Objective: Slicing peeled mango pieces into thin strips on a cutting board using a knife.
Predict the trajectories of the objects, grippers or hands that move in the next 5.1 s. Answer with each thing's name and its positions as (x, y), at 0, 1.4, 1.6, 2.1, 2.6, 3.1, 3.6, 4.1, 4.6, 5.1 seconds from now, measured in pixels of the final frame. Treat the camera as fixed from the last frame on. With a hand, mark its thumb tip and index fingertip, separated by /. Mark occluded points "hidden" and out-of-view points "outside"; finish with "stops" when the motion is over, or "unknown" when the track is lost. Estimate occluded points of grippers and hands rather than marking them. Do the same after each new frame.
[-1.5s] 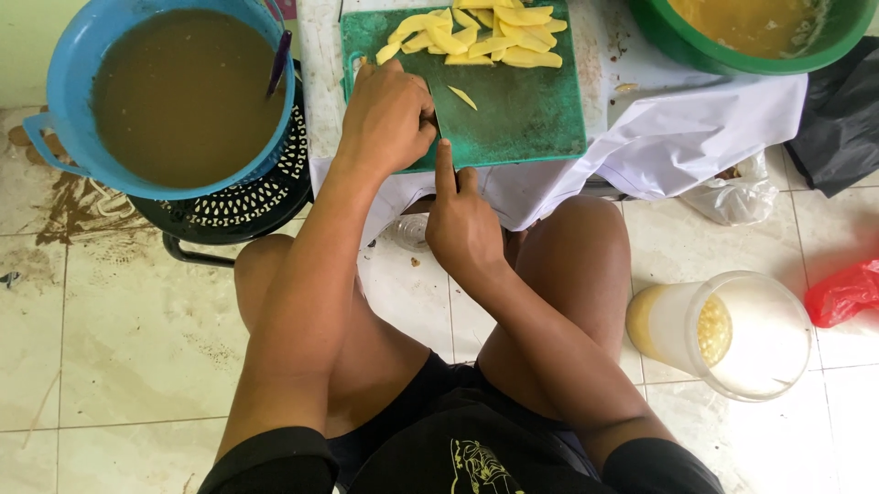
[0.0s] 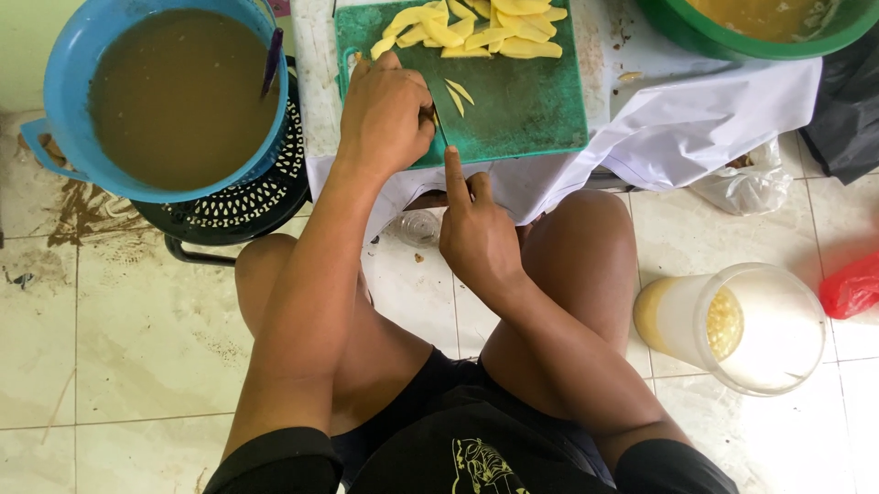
black-handled knife: (448, 143) (443, 143) (443, 143) (440, 143) (449, 142) (436, 151) (513, 141) (511, 132) (481, 140) (460, 134)
broad peeled mango slice: (442, 34) (442, 34) (442, 34) (442, 34) (442, 34) (442, 34) (442, 34) (462, 37) (434, 103) (431, 113)
left hand: (419, 114)/(421, 115) (402, 122)/(404, 130) (401, 120)/(406, 125) (407, 118)/(418, 115) (413, 116)/(414, 124) (382, 102)/(393, 107) (413, 85)/(422, 59) (427, 54)/(450, 38) (415, 111)/(445, 100) (415, 125)/(422, 116)
right hand: (458, 208)/(456, 152) (451, 207)/(452, 155) (450, 207)/(453, 154) (442, 204)/(451, 154) (458, 209)/(459, 153) (454, 210)/(448, 158) (519, 196)/(522, 144) (520, 195)/(524, 143) (496, 196)/(493, 144) (484, 185)/(471, 134)

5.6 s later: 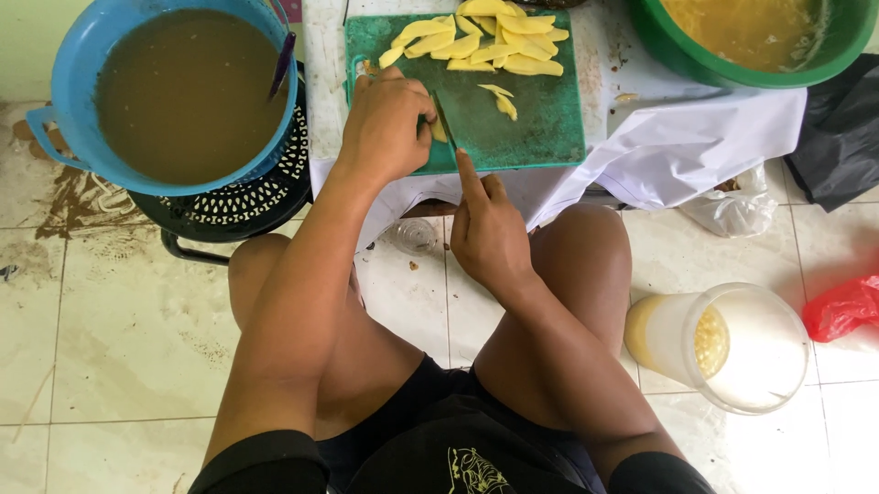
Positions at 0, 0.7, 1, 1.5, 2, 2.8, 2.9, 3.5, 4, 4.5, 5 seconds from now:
black-handled knife: (455, 147) (447, 149) (446, 145) (441, 129) (451, 139) (446, 146) (445, 145) (441, 124) (455, 135) (444, 142) (443, 143)
right hand: (468, 204)/(464, 154) (454, 214)/(456, 158) (455, 211)/(455, 156) (452, 198)/(452, 138) (462, 208)/(461, 147) (451, 209)/(453, 156) (448, 208)/(454, 156) (450, 193)/(451, 132) (465, 203)/(463, 143) (451, 208)/(453, 152) (450, 210)/(454, 155)

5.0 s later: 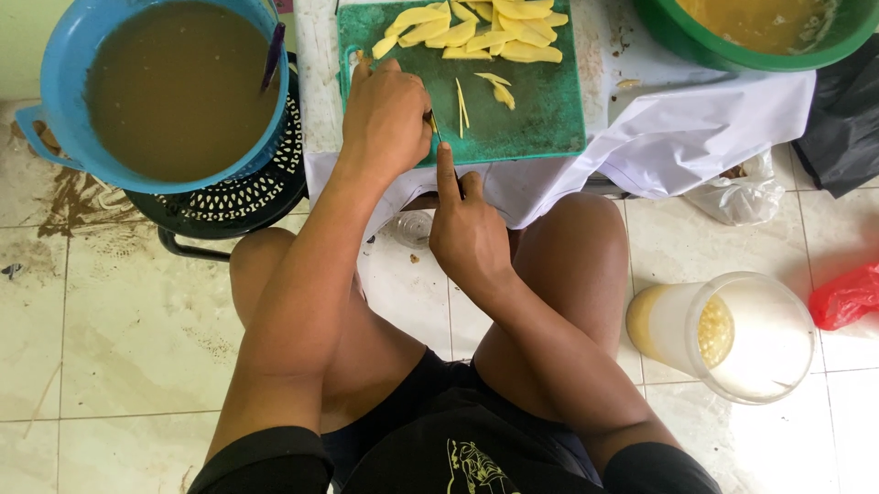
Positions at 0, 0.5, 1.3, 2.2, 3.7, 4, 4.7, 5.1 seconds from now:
black-handled knife: (439, 137) (438, 130) (459, 132) (437, 137) (446, 136) (439, 137) (435, 136) (432, 123)
right hand: (448, 205)/(450, 149) (452, 203)/(448, 138) (467, 202)/(471, 141) (445, 206)/(448, 147) (453, 204)/(454, 145) (448, 204)/(449, 147) (444, 210)/(444, 146) (444, 196)/(442, 132)

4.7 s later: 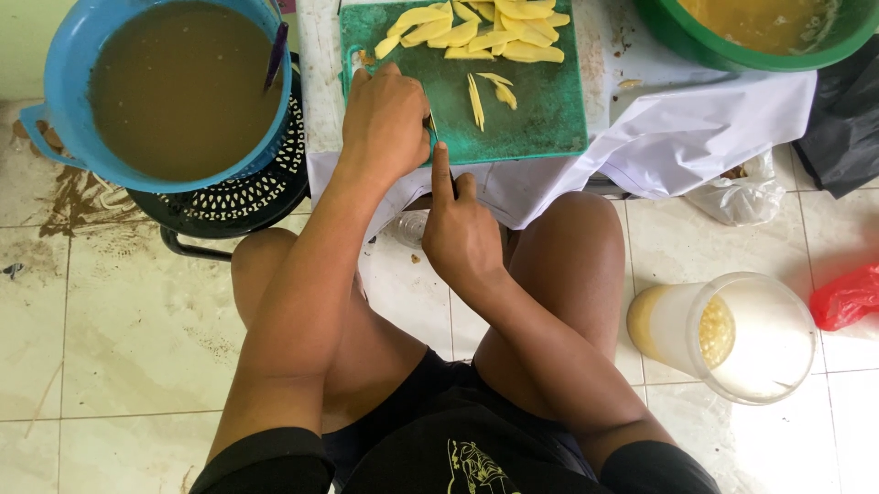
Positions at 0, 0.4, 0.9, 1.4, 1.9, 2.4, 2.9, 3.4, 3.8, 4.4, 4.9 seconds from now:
black-handled knife: (437, 137) (434, 124) (454, 135) (439, 138) (436, 131) (459, 126) (478, 127) (482, 139) (469, 138) (489, 132) (463, 150)
short peeled mango slice: (387, 45) (387, 45) (387, 45) (387, 45) (387, 45) (387, 45) (387, 45) (387, 45) (387, 45) (388, 52) (409, 89)
left hand: (407, 121)/(412, 122) (422, 123)/(414, 125) (406, 118)/(417, 128) (409, 120)/(416, 119) (421, 125)/(412, 126) (404, 113)/(412, 126) (405, 118)/(410, 104) (455, 122)/(468, 117) (441, 106)/(464, 73) (383, 65)/(380, 56) (406, 107)/(404, 108)
right hand: (446, 211)/(446, 147) (446, 197)/(444, 133) (456, 204)/(463, 143) (447, 207)/(450, 149) (447, 203)/(447, 139) (472, 188)/(472, 132) (491, 187)/(487, 135) (499, 186)/(482, 145) (485, 193)/(475, 146) (502, 178)/(505, 134) (480, 194)/(481, 149)

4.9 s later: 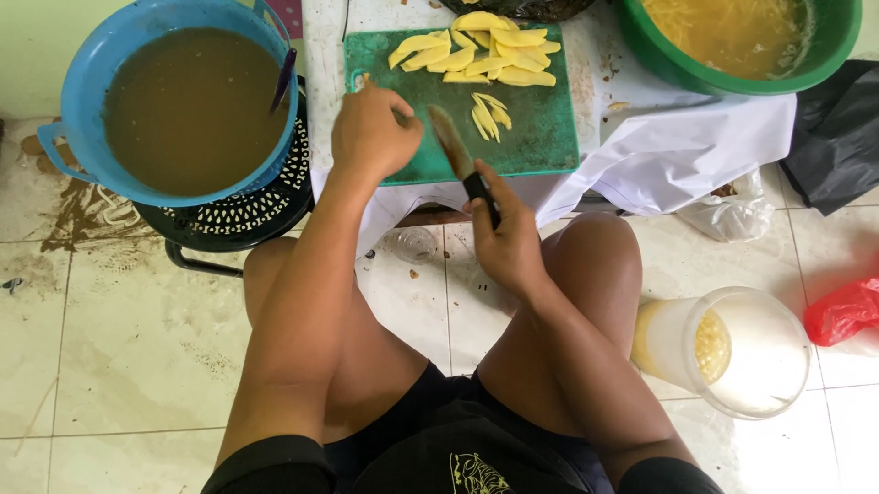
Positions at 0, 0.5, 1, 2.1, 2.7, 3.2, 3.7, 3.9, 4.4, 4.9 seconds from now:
black-handled knife: (463, 166) (461, 163) (452, 163) (441, 158) (459, 155) (446, 163) (440, 156) (438, 148) (455, 147) (443, 159)
short peeled mango slice: (413, 108) (434, 146) stops
left hand: (408, 124)/(406, 125) (422, 148)/(430, 139) (415, 143)/(424, 154) (414, 144)/(421, 153) (417, 141)/(422, 152) (415, 139)/(417, 148) stops
right hand: (479, 208)/(481, 166) (480, 211)/(470, 169) (469, 220)/(464, 170) (455, 216)/(450, 165) (471, 213)/(469, 164) (458, 220)/(455, 170) (451, 216)/(451, 164) (453, 211)/(447, 157) (467, 210)/(464, 157) (458, 220)/(453, 167)

